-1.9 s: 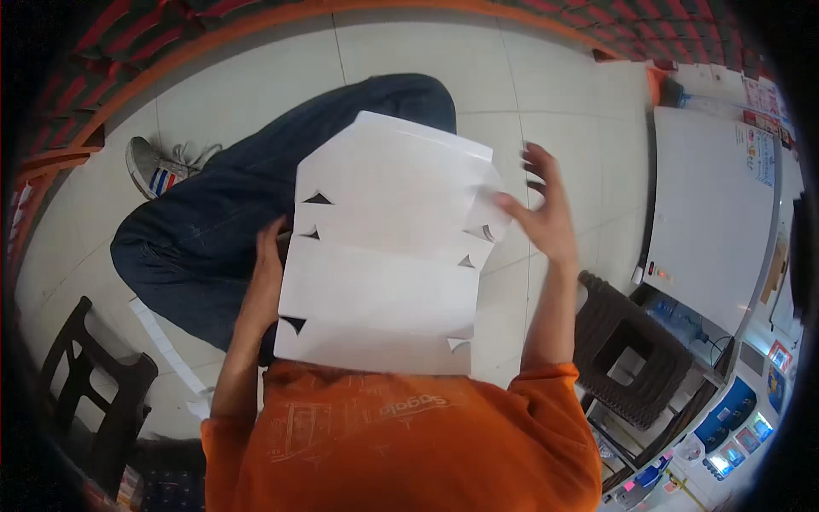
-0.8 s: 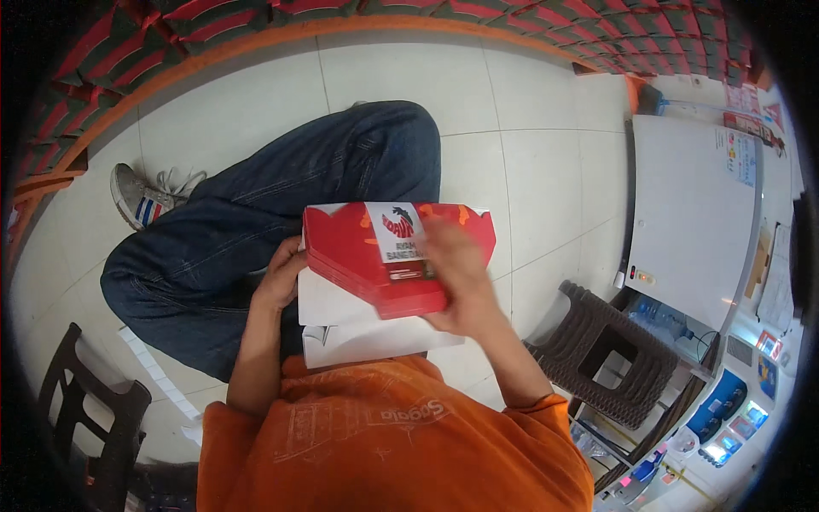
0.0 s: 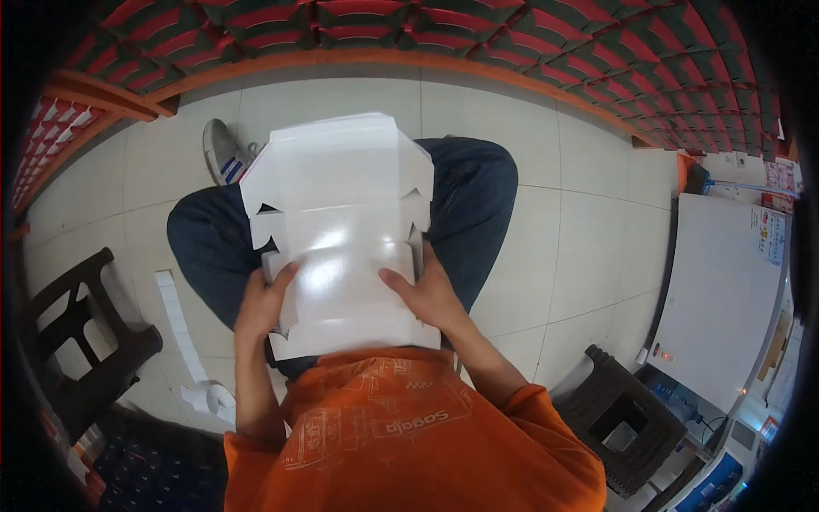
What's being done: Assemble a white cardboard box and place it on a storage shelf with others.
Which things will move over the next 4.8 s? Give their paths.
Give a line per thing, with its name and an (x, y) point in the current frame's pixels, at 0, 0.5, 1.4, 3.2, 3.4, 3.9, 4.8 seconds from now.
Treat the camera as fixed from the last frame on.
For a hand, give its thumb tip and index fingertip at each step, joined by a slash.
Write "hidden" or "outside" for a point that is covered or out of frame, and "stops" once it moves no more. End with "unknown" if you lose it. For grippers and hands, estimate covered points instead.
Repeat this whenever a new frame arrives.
stack of flat white box blanks: (343, 237) (340, 239) (351, 197) stops
red and green cardboard box: hidden hidden (314, 194) (323, 261) (325, 241) (319, 273) (306, 261)
left hand: (293, 262)/(279, 265) (418, 286)/(396, 241) (378, 258)/(348, 201) (337, 330)/(352, 317) (306, 288)/(308, 260) (304, 259)/(296, 228) (221, 297)/(216, 241)
right hand: (387, 264)/(418, 229) (458, 258)/(411, 252) (402, 261)/(411, 241) (375, 335)/(357, 312) (361, 339)/(351, 307) (352, 295)/(334, 250) (372, 264)/(369, 223)

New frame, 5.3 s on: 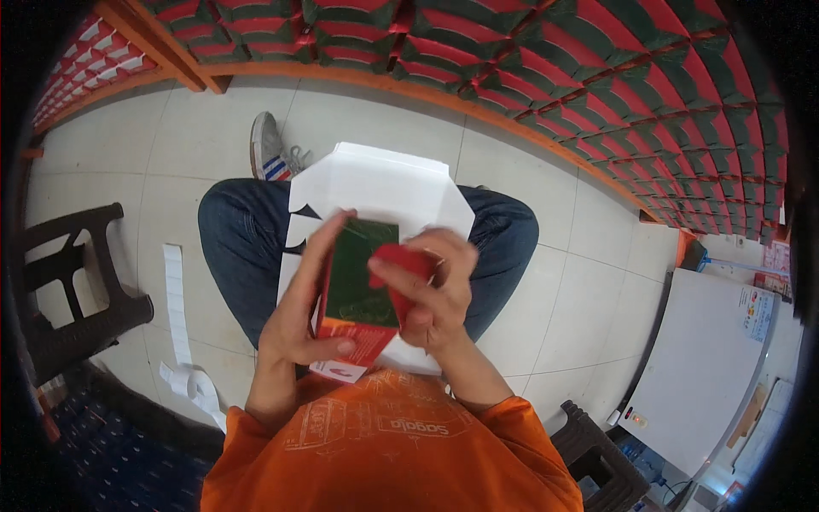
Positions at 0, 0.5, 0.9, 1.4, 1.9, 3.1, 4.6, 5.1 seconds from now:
red and green cardboard box: (365, 292) (237, 251) hidden hidden hidden hidden hidden hidden
red and green cardboard box: hidden hidden hidden hidden (303, 249) (321, 288) (330, 246) (339, 246)
left hand: (355, 350)/(342, 222) (201, 209)/(240, 165) (449, 272)/(414, 217) (431, 281)/(414, 269) (291, 243)/(313, 222) (302, 303)/(282, 318) (295, 257)/(304, 220) (341, 249)/(341, 229)
right hand: (391, 314)/(380, 260) (313, 328)/(273, 281) unknown

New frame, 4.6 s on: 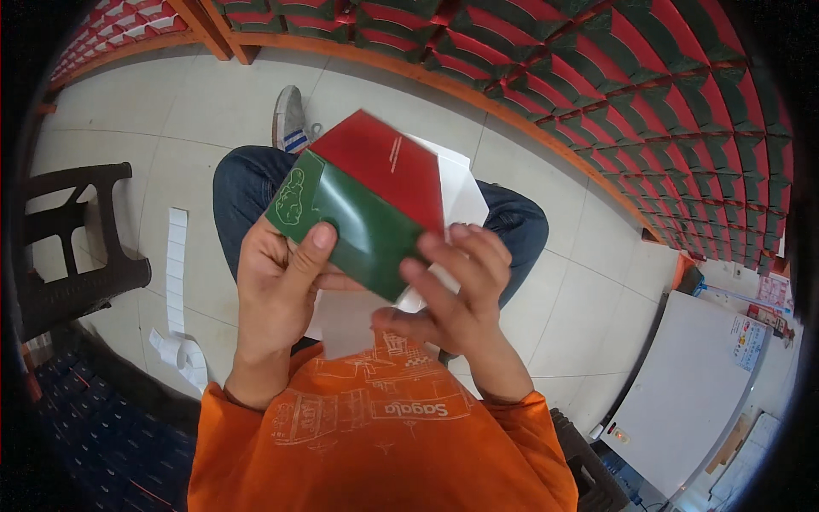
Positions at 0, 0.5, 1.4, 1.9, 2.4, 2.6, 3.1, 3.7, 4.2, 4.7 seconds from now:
red and green cardboard box: (361, 211) (358, 221) (332, 257) (350, 255) (279, 226) (191, 102) hidden hidden hidden hidden
left hand: (325, 217)/(335, 185) (360, 224)/(362, 204) (297, 283)/(317, 195) (337, 314)/(299, 156) (195, 161)/(282, 103) (123, 74)/(186, 13) unknown
right hand: (379, 317)/(390, 261) (406, 261)/(417, 193) (378, 239)/(377, 219) (365, 318)/(356, 231) (283, 281)/(307, 191) (252, 238)/(211, 159) unknown

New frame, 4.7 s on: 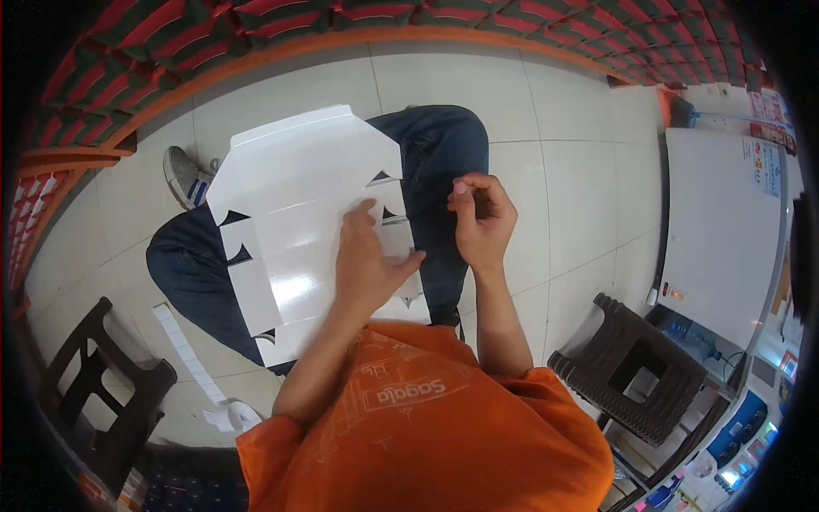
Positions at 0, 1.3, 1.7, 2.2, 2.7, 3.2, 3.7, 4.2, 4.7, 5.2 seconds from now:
red and green cardboard box: hidden (281, 313) (291, 292) (328, 283) (290, 292) (258, 289) (258, 285) (282, 213) (270, 271) (273, 285)
left hand: (417, 252)/(370, 202) (253, 320)/(258, 337) (259, 356)/(247, 356) (321, 338)/(320, 325) (331, 342)/(331, 325) (214, 268)/(223, 236) (254, 305)/(236, 260) (303, 219)/(280, 189) (203, 407)/(189, 273) (289, 342)/(227, 222)
right hand: (458, 182)/(456, 181) (306, 275)/(287, 242) (348, 321)/(287, 237) (361, 377)/(337, 335) (340, 335)/(308, 314) (342, 373)/(288, 285) (298, 315)/(257, 252) (354, 232)/(308, 191) (332, 206)/(330, 183) (310, 317)/(281, 250)

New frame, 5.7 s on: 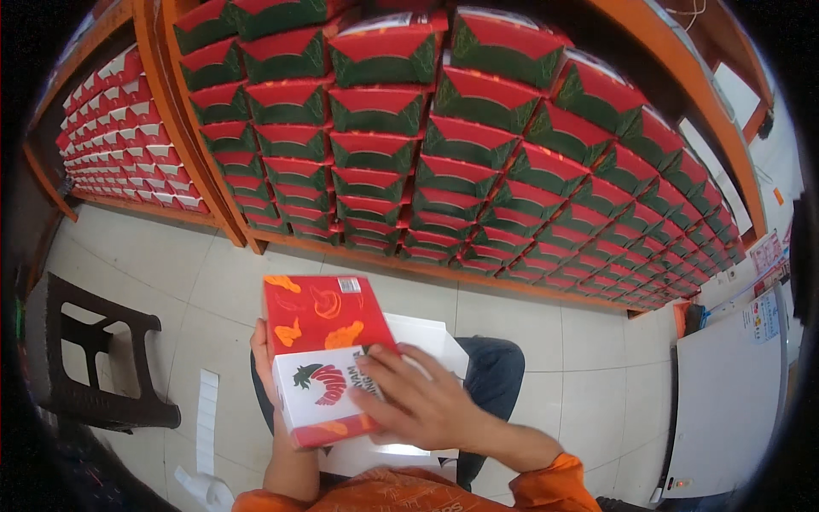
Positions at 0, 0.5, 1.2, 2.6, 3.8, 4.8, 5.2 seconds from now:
red and green cardboard box: (326, 356) (380, 18) outside stops
red and green cardboard box: hidden hidden (369, 379) (411, 382) (380, 394) (403, 381) (388, 414)
left hand: (258, 323)/(296, 297) (465, 414)/(443, 375) (360, 385)/(369, 367) (340, 454)/(341, 431) (370, 394)/(376, 377) (289, 423)/(338, 394) (382, 437)/(380, 363)
right hand: (371, 428)/(358, 389) (422, 59)/outside (439, 437)/(447, 412) (449, 408)/(462, 330) (412, 435)/(413, 401) (444, 387)/(451, 341) (400, 427)/(399, 378)

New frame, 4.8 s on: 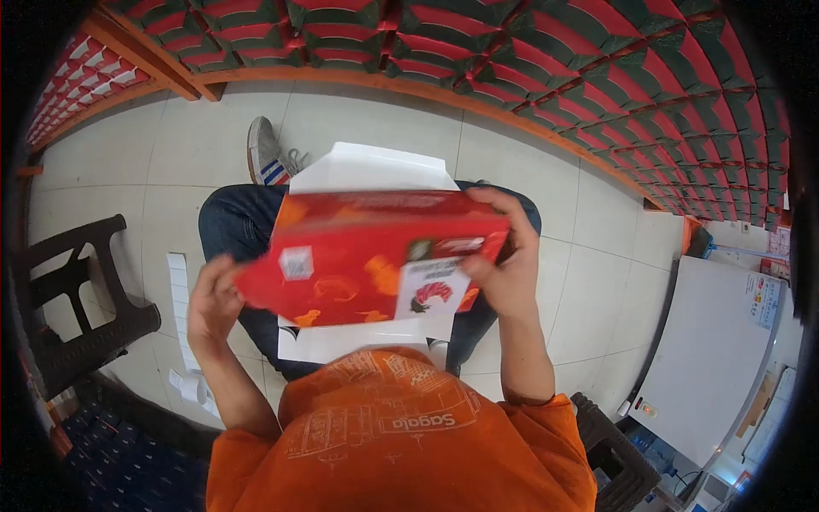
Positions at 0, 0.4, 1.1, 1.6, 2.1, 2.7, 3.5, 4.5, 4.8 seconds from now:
red and green cardboard box: (377, 259) (358, 306) (115, 158) hidden hidden hidden hidden hidden hidden
red and green cardboard box: hidden hidden hidden hidden hidden hidden (395, 261) (412, 266) (361, 259)
left hand: (223, 340)/(285, 281) (348, 343)/(349, 223) (56, 145)/(89, 77) unknown
right hand: (438, 266)/(454, 196) (372, 330)/(373, 250) (204, 285)/(55, 236) unknown

